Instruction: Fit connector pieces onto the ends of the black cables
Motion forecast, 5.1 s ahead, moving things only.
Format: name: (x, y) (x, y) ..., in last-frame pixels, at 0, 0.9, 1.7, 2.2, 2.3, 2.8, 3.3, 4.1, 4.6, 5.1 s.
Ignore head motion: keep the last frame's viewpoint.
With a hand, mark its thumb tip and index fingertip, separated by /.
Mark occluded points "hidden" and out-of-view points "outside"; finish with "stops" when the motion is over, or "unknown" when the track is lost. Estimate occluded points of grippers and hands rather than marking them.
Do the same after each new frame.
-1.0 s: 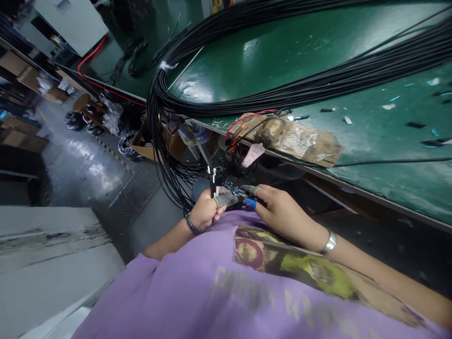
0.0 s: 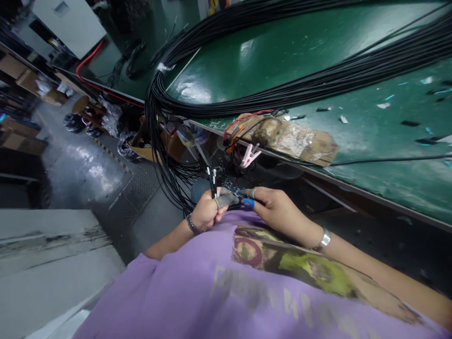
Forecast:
left hand: (235, 192)/(226, 201) (239, 195)/(226, 197) (239, 196)/(226, 201) (234, 195)/(226, 200) (238, 195)/(228, 201) (240, 205)/(232, 208) (237, 194)/(227, 203) (239, 200)/(230, 204) stops
right hand: (244, 198)/(246, 209) (237, 201)/(235, 207) (236, 202)/(243, 211) (238, 203)/(240, 204) (242, 198)/(244, 198) (241, 196)/(243, 200) (249, 199)/(246, 200) (249, 202)/(246, 201) (242, 192)/(251, 202) (241, 199)/(244, 202)

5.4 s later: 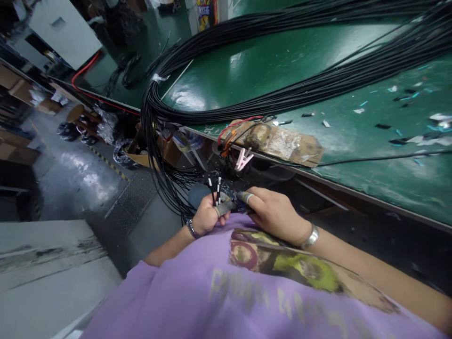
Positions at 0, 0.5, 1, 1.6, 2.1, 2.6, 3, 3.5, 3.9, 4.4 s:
left hand: (236, 202)/(226, 208) (236, 200)/(226, 206) (240, 212)/(227, 217) (239, 206)/(227, 214) (236, 198)/(227, 206) (236, 210)/(229, 212) (234, 197)/(227, 204) (237, 203)/(228, 206) stops
right hand: (250, 205)/(242, 205) (245, 211)/(246, 213) (237, 204)/(244, 207) (244, 206)/(243, 209) (241, 200)/(238, 204) (234, 199)/(242, 204) (251, 206)/(240, 208) (247, 204)/(245, 206) (240, 200)/(246, 201) (236, 195)/(245, 198)

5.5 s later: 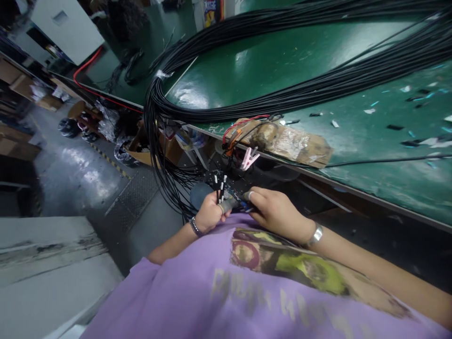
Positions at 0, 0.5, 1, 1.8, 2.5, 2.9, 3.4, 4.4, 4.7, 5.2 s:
left hand: (241, 199)/(229, 207) (246, 203)/(232, 208) (247, 204)/(232, 208) (239, 199)/(229, 208) (241, 201)/(232, 208) (242, 201)/(231, 206) (241, 202)/(230, 209) (242, 203)/(231, 208) (248, 207)/(233, 214) (238, 200)/(229, 209)
right hand: (252, 207)/(249, 209) (250, 210)/(255, 214) (248, 204)/(248, 207) (239, 192)/(244, 196) (240, 198)/(240, 198) (242, 199)/(242, 200) (241, 195)/(241, 197) (244, 196)/(245, 200) (241, 198)/(242, 202) (242, 205)/(247, 209)

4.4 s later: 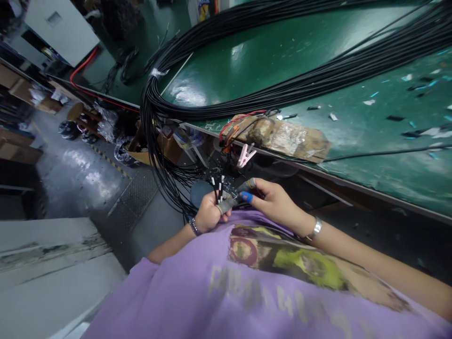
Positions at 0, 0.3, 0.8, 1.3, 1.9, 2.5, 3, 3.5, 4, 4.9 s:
bunch of black cable ends with white labels: (219, 194) (225, 197) (217, 193) (221, 200) (210, 195) (213, 199) (211, 199) (213, 201) (213, 199) (217, 198)
left hand: (240, 200)/(230, 206) (246, 204)/(232, 211) (236, 197)/(228, 207) (239, 214)/(227, 216) (229, 200)/(223, 205) (234, 208)/(226, 207) (231, 206)/(223, 207) (235, 212)/(227, 212) (230, 207)/(223, 208) (235, 205)/(228, 209)
right hand: (242, 194)/(244, 198) (239, 195)/(241, 199) (241, 203)/(246, 207) (235, 205)/(242, 212) (244, 206)/(242, 214) (245, 210)/(241, 217) (241, 201)/(241, 206) (237, 198)/(242, 203) (238, 204)/(243, 207) (250, 188)/(250, 190)

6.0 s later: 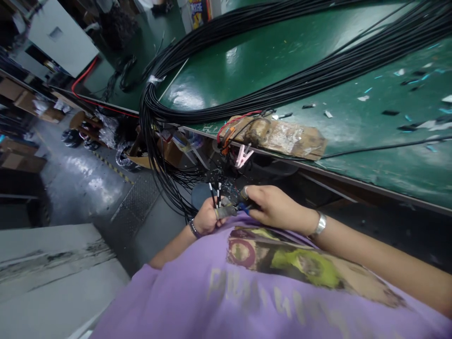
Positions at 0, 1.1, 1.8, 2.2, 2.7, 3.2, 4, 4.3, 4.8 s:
bunch of black cable ends with white labels: (217, 201) (210, 193) (215, 197) (212, 194) (220, 199) (216, 195) (219, 197) stops
left hand: (236, 209)/(228, 213) (228, 199)/(220, 203) (236, 202)/(227, 207) (231, 197)/(225, 203) (242, 206)/(231, 209) (235, 199)/(227, 209) (236, 201)/(230, 205) (242, 205)/(231, 206) (240, 198)/(230, 204)
right hand: (251, 209)/(249, 209) (250, 195)/(261, 200) (239, 191)/(240, 197) (255, 204)/(242, 202) (244, 206)/(245, 208) (241, 199)/(242, 205) (234, 206)/(244, 203) (239, 209)/(244, 207) (241, 204)/(244, 202)

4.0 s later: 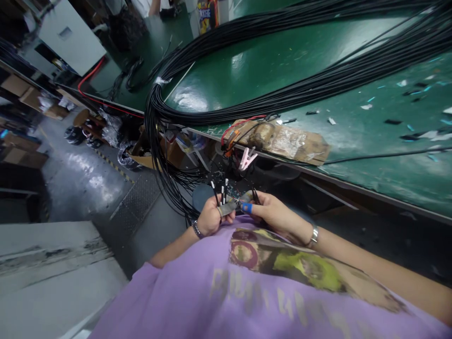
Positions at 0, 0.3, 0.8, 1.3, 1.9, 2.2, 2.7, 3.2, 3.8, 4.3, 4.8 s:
bunch of black cable ends with white labels: (221, 198) (224, 200) (223, 197) (226, 201) (227, 204) (229, 204) (229, 205) (225, 204) (218, 196) (220, 200) (218, 192)
handful of small black connector pieces: (256, 198) (254, 199) hidden hidden hidden (253, 192) hidden hidden hidden (260, 192) (274, 172)
left hand: (239, 202)/(232, 207) (244, 206)/(233, 208) (242, 200)/(232, 205) (250, 210)/(235, 211) (252, 216)/(235, 213) (250, 214)/(238, 215) (252, 219)/(238, 219) (249, 210)/(234, 213) (241, 202)/(230, 210) (239, 211)/(231, 217) (233, 195)/(228, 198)
right hand: (237, 208)/(246, 205) (241, 211)/(246, 209) (244, 206)/(246, 204) (243, 197)/(247, 200) (239, 208)/(242, 200) (240, 199)/(245, 198) (241, 210)/(243, 203) (241, 204)/(250, 201) (246, 183)/(246, 189) (244, 203)/(248, 205) (257, 175)/(259, 188)

